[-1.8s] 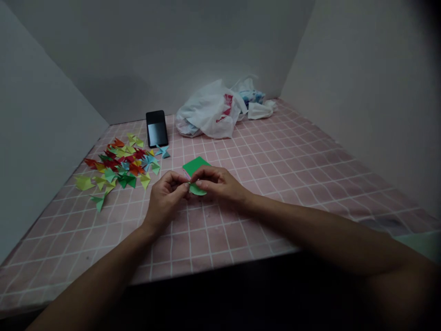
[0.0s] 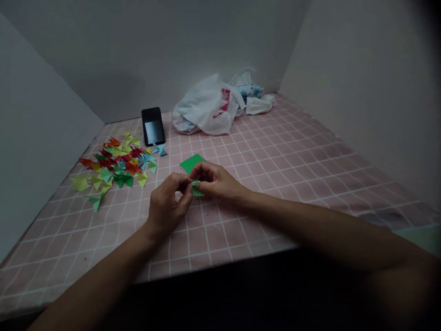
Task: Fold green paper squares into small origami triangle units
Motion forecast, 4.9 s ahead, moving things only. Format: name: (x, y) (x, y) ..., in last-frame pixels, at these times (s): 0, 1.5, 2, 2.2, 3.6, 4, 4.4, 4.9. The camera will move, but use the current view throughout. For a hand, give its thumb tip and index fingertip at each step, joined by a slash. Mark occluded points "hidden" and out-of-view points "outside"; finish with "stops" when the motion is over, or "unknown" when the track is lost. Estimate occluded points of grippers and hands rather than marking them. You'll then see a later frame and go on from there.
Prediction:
light green folded paper: (195, 187) (195, 184) (196, 187) (198, 188) (194, 189) (194, 191) (195, 196) (198, 197)
left hand: (189, 186)/(191, 186) (191, 181)/(191, 182) (194, 183)/(192, 182) (195, 185)/(192, 182) (195, 183)/(190, 184) (196, 186)/(192, 188) (197, 188)/(192, 193) (200, 193)/(197, 194)
right hand: (193, 188)/(193, 180) (193, 183)/(198, 181) (192, 182)/(200, 184) (192, 182)/(200, 184) (191, 182)/(195, 184) (191, 183)/(195, 186) (190, 186)/(194, 187) (189, 187)/(196, 189)

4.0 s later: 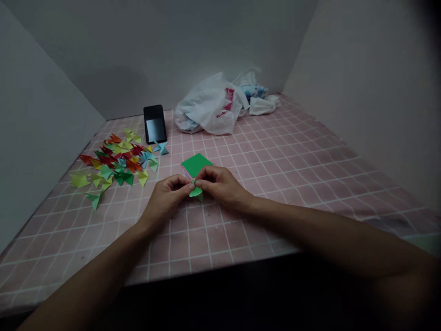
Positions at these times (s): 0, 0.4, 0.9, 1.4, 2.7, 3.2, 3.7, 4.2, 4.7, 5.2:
light green folded paper: (196, 191) (197, 196) (200, 197) (201, 195) (196, 193) (190, 184) (194, 180) (195, 183) stops
left hand: (198, 186)/(193, 187) (199, 188)/(194, 192) (202, 193)/(199, 194) (201, 191)/(200, 193) (198, 186)/(194, 194) (186, 177)/(184, 182) (183, 180)/(181, 183) (189, 184)/(188, 188) stops
right hand: (193, 183)/(197, 185) (191, 186)/(195, 186) (191, 187)/(197, 189) (192, 185)/(200, 188) (192, 187)/(200, 187) (191, 179)/(195, 178) (194, 185)/(199, 181) (203, 184)/(201, 180) (191, 180)/(198, 178) (192, 180)/(199, 178)

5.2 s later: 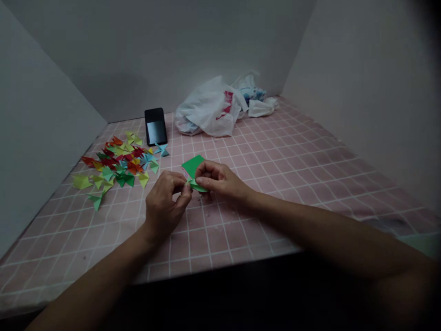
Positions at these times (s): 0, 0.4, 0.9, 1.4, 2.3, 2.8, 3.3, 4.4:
light green folded paper: (196, 186) (194, 184) (186, 178) (190, 181) (194, 178) (195, 183) (193, 189) (192, 190)
left hand: (187, 184)/(186, 189) (191, 187)/(189, 192) (181, 175)/(176, 179) (187, 178)/(181, 182) (193, 181)/(186, 187) (191, 179)/(188, 190) (194, 181)/(191, 184) (193, 181)/(191, 186)

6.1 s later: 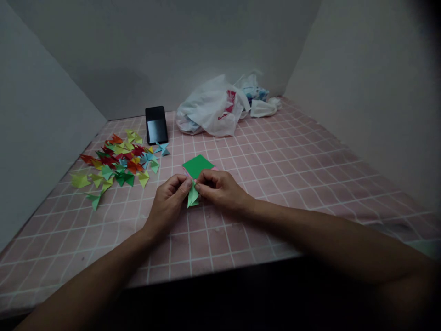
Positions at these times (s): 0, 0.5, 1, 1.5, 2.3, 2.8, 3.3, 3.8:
left hand: (194, 181)/(194, 187) (197, 185)/(193, 185) (201, 188)/(195, 192) (200, 189)/(195, 192) (197, 183)/(195, 190) stops

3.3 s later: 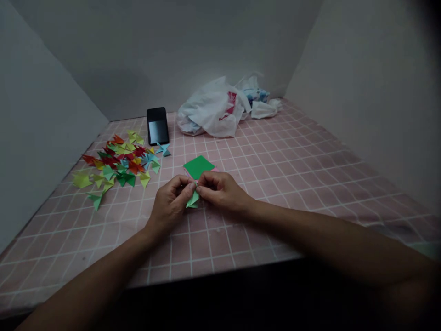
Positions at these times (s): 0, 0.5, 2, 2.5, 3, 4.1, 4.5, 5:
light green folded paper: (193, 198) (192, 198) (186, 195) (183, 195) (181, 192) (189, 187) (187, 180) (186, 174)
left hand: (196, 185)/(195, 190) (197, 185)/(195, 190) (188, 179)/(185, 188) (186, 182)/(183, 188) (185, 177)/(182, 184) (190, 181)/(188, 178) (192, 185)/(186, 177) (190, 182)/(182, 176)

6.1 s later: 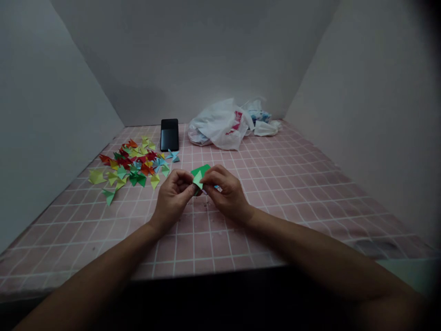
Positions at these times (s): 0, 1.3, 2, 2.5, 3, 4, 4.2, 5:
light green folded paper: (198, 180) (199, 178) (198, 177) (199, 181) (199, 181) (202, 189) (201, 185) (200, 183)
left hand: (200, 185)/(191, 182) (195, 179)/(188, 173) (197, 184)/(193, 180) (197, 183)/(193, 181) (197, 186)/(195, 183) (204, 184)/(200, 192) (206, 187)/(204, 194) (199, 182)/(198, 192)
right hand: (204, 184)/(201, 188) (201, 180)/(208, 184) (197, 186)/(205, 188) (197, 188)/(205, 190) (200, 187)/(203, 181) (200, 180)/(206, 187) (201, 178)/(207, 187) (203, 174)/(206, 182)

